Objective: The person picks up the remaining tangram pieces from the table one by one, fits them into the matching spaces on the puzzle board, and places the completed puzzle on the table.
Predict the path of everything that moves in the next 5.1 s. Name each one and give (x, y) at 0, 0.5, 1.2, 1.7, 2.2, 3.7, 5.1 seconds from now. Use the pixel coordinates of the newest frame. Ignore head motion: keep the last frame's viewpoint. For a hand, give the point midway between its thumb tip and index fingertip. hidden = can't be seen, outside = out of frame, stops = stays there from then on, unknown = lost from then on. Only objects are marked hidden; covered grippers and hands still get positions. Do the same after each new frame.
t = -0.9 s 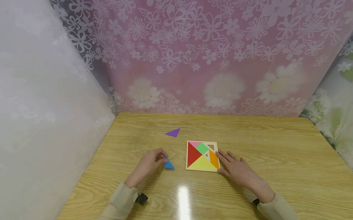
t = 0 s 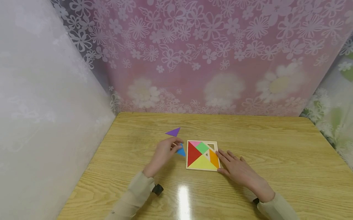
small blue triangle tangram piece: (181, 152) (193, 149) (203, 149) (207, 153) stops
left hand: (186, 145) (199, 142) (209, 142) (212, 146) (213, 150) (212, 149) (182, 130)

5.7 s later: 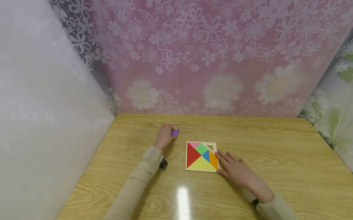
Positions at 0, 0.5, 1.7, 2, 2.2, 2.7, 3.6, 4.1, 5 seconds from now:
purple triangle tangram piece: (175, 133) (175, 137) (185, 138) (189, 138) (195, 139) (204, 139) (212, 146) stops
left hand: (180, 135) (179, 133) (188, 131) (192, 132) (197, 133) (205, 134) (211, 141) stops

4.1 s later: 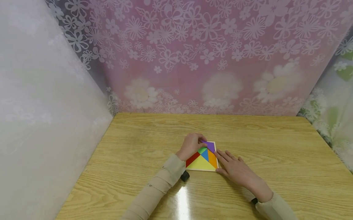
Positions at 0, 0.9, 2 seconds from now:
left hand: (211, 143) (209, 141) (200, 150)

